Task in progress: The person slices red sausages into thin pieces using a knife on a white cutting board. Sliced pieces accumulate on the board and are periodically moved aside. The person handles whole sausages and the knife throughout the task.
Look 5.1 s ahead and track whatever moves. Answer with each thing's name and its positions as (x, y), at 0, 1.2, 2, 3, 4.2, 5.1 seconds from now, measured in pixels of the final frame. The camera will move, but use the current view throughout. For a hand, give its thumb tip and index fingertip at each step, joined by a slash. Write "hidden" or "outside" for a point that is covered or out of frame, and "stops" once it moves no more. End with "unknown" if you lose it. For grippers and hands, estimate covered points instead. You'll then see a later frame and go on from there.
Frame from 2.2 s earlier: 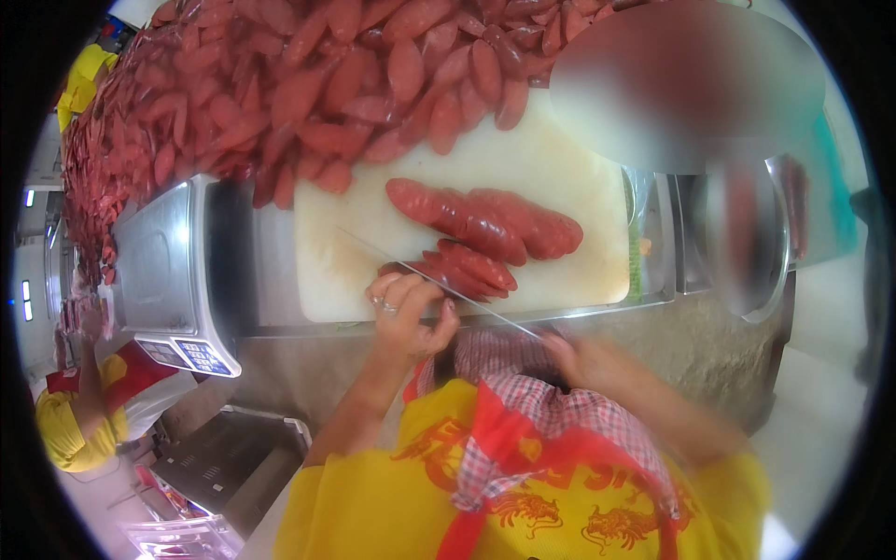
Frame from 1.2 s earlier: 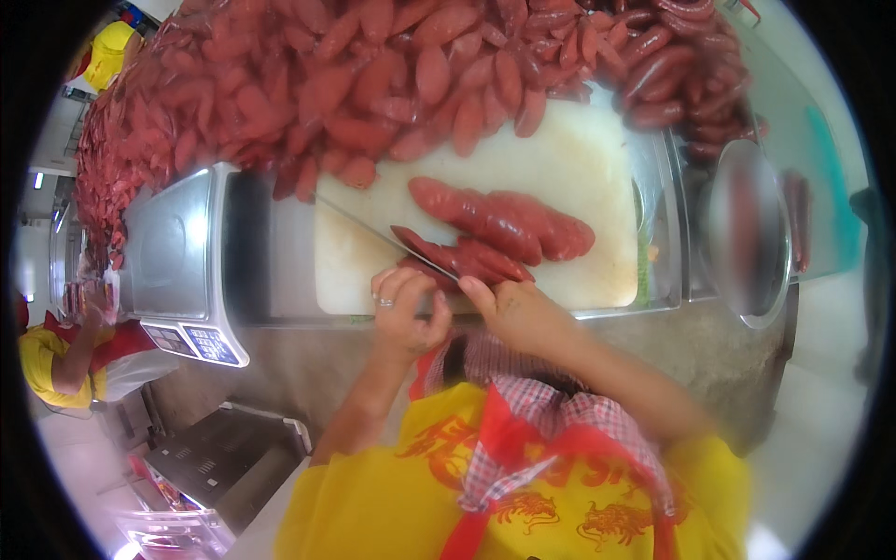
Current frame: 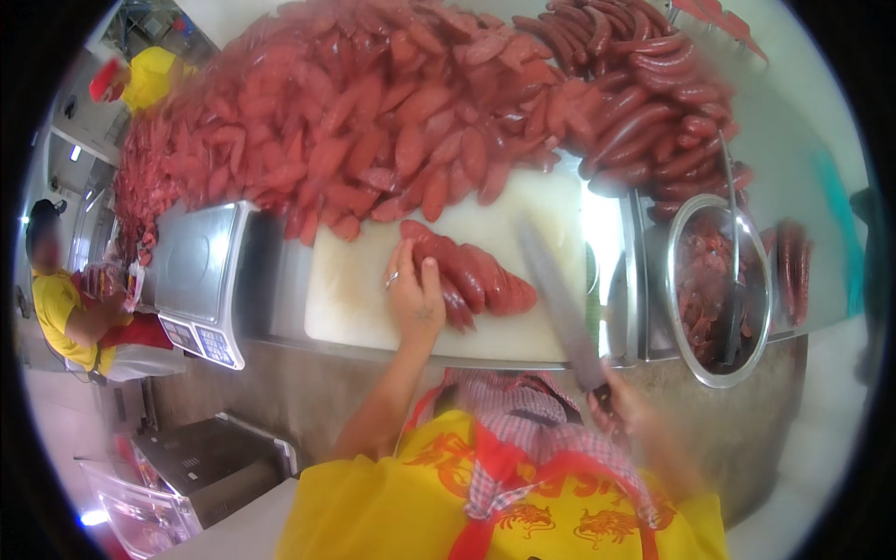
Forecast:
long kitchen knife: (567, 319) (567, 110) (625, 206) (642, 236) (514, 315) (454, 297)
red sausage: hidden (533, 17) (547, 35) (491, 282) (419, 302) (412, 306)
left hand: (429, 260)/(411, 241) (477, 46)/(442, 9) (566, 58)/(558, 55) (436, 283)/(427, 275) (463, 320)/(455, 300) (463, 324)/(456, 314)
right hand: (607, 355)/(595, 407) (588, 124)/(565, 175) (641, 269)/(603, 302) (650, 363)/(607, 393) (563, 376)/(578, 381) (495, 309)/(538, 329)

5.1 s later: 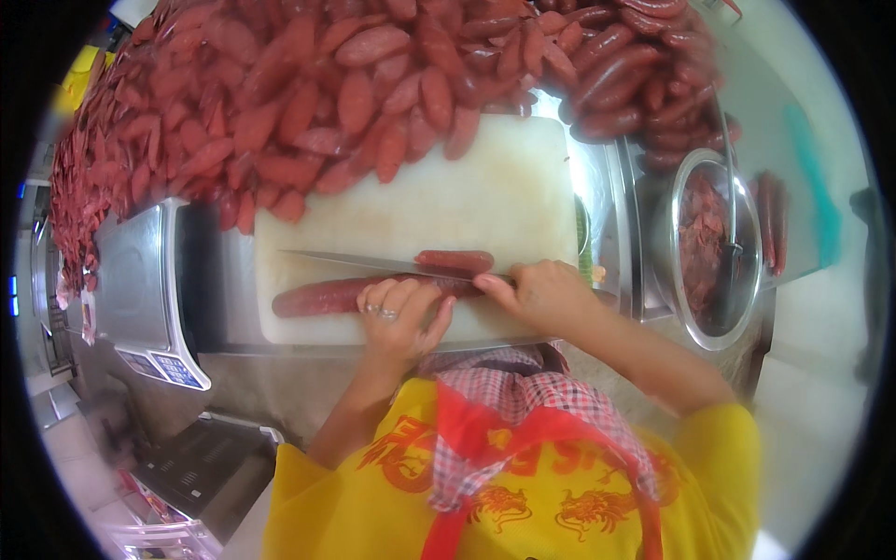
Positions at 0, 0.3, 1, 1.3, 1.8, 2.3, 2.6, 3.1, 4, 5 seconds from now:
long kitchen knife: (427, 272) (491, 274) (410, 266) (506, 325) (422, 278) (440, 297) (414, 288) (389, 294) (335, 285) (384, 326)
left hand: (441, 302)/(434, 295) (440, 305)/(432, 299) (435, 301)/(427, 295) (417, 303)/(406, 294) (406, 303)/(398, 298) (407, 307)/(397, 301) (382, 309)/(373, 302) (389, 316)/(378, 313) (361, 316)/(349, 311) (334, 325)/(322, 317)
right hand: (479, 285)/(525, 297) (557, 292)/(585, 321) (467, 286)/(506, 306) (587, 355)/(609, 373) (476, 294)/(518, 320) (507, 318)/(533, 333) (477, 307)/(509, 321) (449, 317)/(483, 323) (392, 310)/(419, 313) (469, 361)/(504, 365)

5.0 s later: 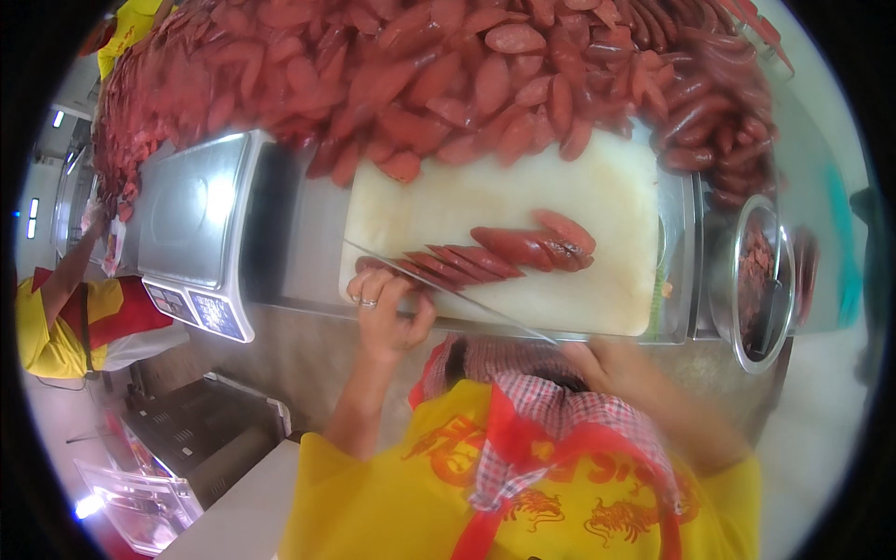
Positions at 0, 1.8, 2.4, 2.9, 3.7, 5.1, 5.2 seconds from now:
long kitchen knife: (476, 304) (420, 284) (623, 291) (606, 237) (730, 220) (811, 257) (817, 258)
red sausage: (473, 260) (469, 266) (504, 244) (532, 150) hidden hidden hidden
left hand: (419, 294)/(414, 282) (396, 292)/(362, 273) (469, 237)/(422, 216) (567, 162)/(490, 119) (607, 23)/outside outside outside
right hand: (563, 346)/(581, 359) (482, 301)/(518, 339) (655, 323)/(648, 380) (646, 254)/(645, 323) (741, 285)/(689, 324) (806, 316)/(770, 308) (809, 317)/(773, 311)

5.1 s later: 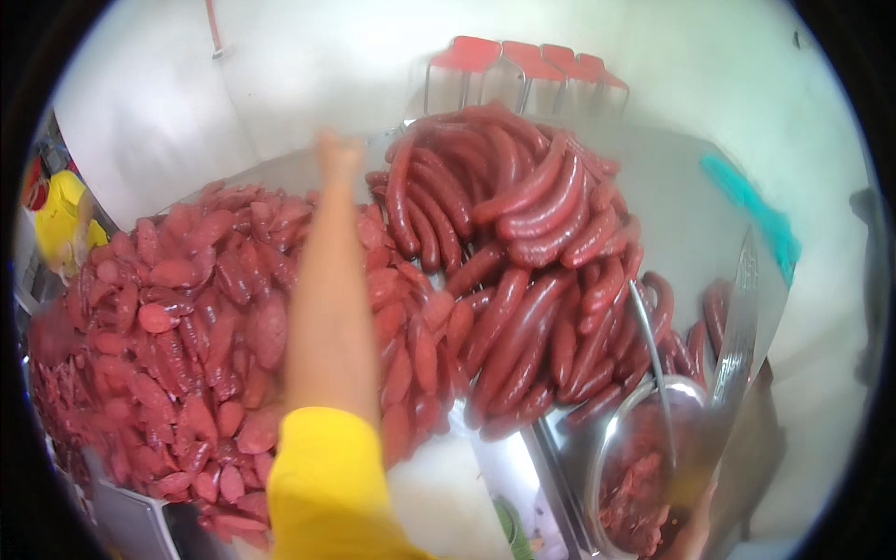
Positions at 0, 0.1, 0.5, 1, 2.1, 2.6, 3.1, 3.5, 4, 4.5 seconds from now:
long kitchen knife: (721, 406) (730, 400) (732, 440) (578, 497) (485, 539) outside outside outside outside outside
red sausage: (398, 196) (402, 187) (406, 194) outside outside outside outside outside outside outside
left hand: (350, 143)/(330, 134) (395, 177)/(375, 176) (402, 179)/(395, 181) (306, 559)/(311, 539) outside outside outside outside outside outside
right hand: (724, 482)/(668, 510) (730, 479)/(672, 510) (722, 517)/(660, 549) (623, 550)/outside outside outside outside outside outside outside

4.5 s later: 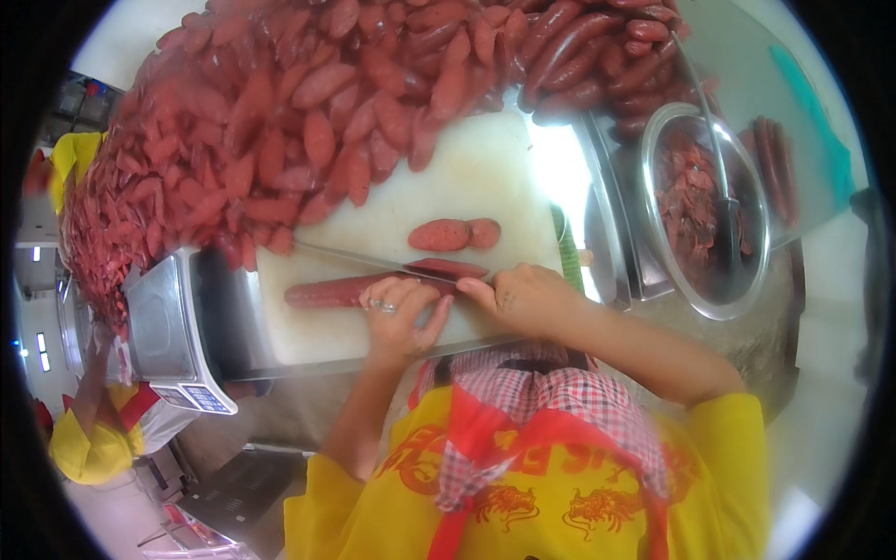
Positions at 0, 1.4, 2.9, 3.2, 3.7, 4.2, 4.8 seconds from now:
long kitchen knife: (417, 270) (386, 280) (383, 295) (432, 328) (422, 328) (330, 289) (311, 286)
left hand: (442, 300)/(433, 296) (404, 304)/(394, 299) (359, 313)/(349, 304) (358, 312)/(346, 303) (338, 311)/(327, 302) (331, 311)/(319, 307) (323, 313)/(313, 309)
right hand: (475, 285)/(516, 306) (430, 298)/(475, 309) (444, 319)/(489, 339) (492, 350)/(530, 364) (484, 357)/(528, 378) (392, 324)/(408, 317) (365, 314)/(379, 307)

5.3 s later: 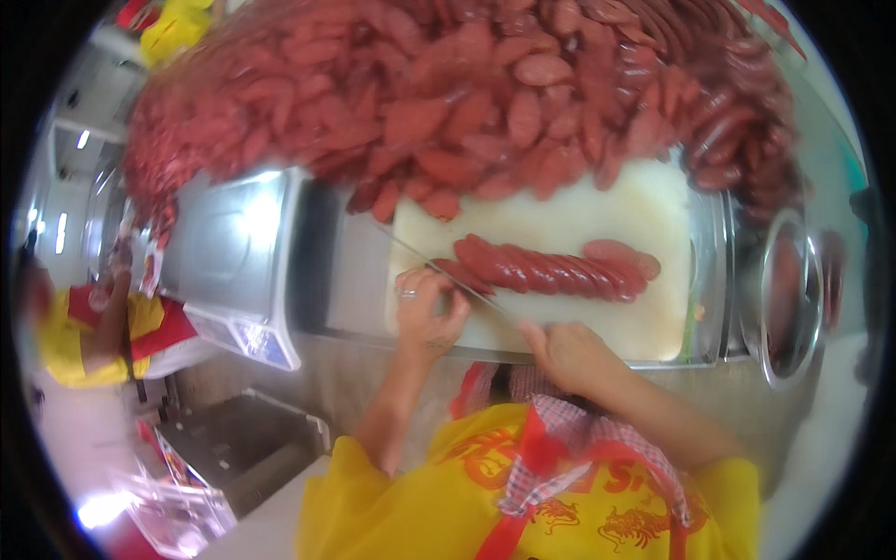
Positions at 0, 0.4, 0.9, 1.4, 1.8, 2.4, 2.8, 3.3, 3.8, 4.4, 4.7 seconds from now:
long kitchen knife: (479, 297) (535, 294) (672, 302) (657, 277) (685, 111) (729, 217) (720, 215) (752, 202) (666, 291) (621, 311) (642, 323)
red sausage: (539, 273) (541, 268) (603, 275) (601, 179) outside hidden hidden hidden hidden hidden hidden
red sausage: hidden hidden hidden hidden hidden (667, 14) (642, 24) (698, 29) (539, 283) (549, 305) (545, 303)
left hand: (455, 291)/(451, 283) (458, 275)/(439, 262) (572, 217)/(558, 198) (618, 191)/(568, 144) (581, 13)/outside (662, 103)/(660, 95) (651, 62)/(632, 31) (661, 13)/(651, 38) (476, 286)/(473, 269) (572, 317)/(570, 310) (573, 319)/(572, 311)
right hand: (528, 334)/(539, 335) (600, 322)/(622, 352) (699, 331)/(686, 382) (683, 284)/(678, 346) (712, 133)/(688, 198) (743, 286)/(701, 326) (735, 286)/(692, 320) (758, 295)/(708, 325) (707, 342)/(684, 385) (683, 341)/(688, 362) (711, 347)/(723, 366)

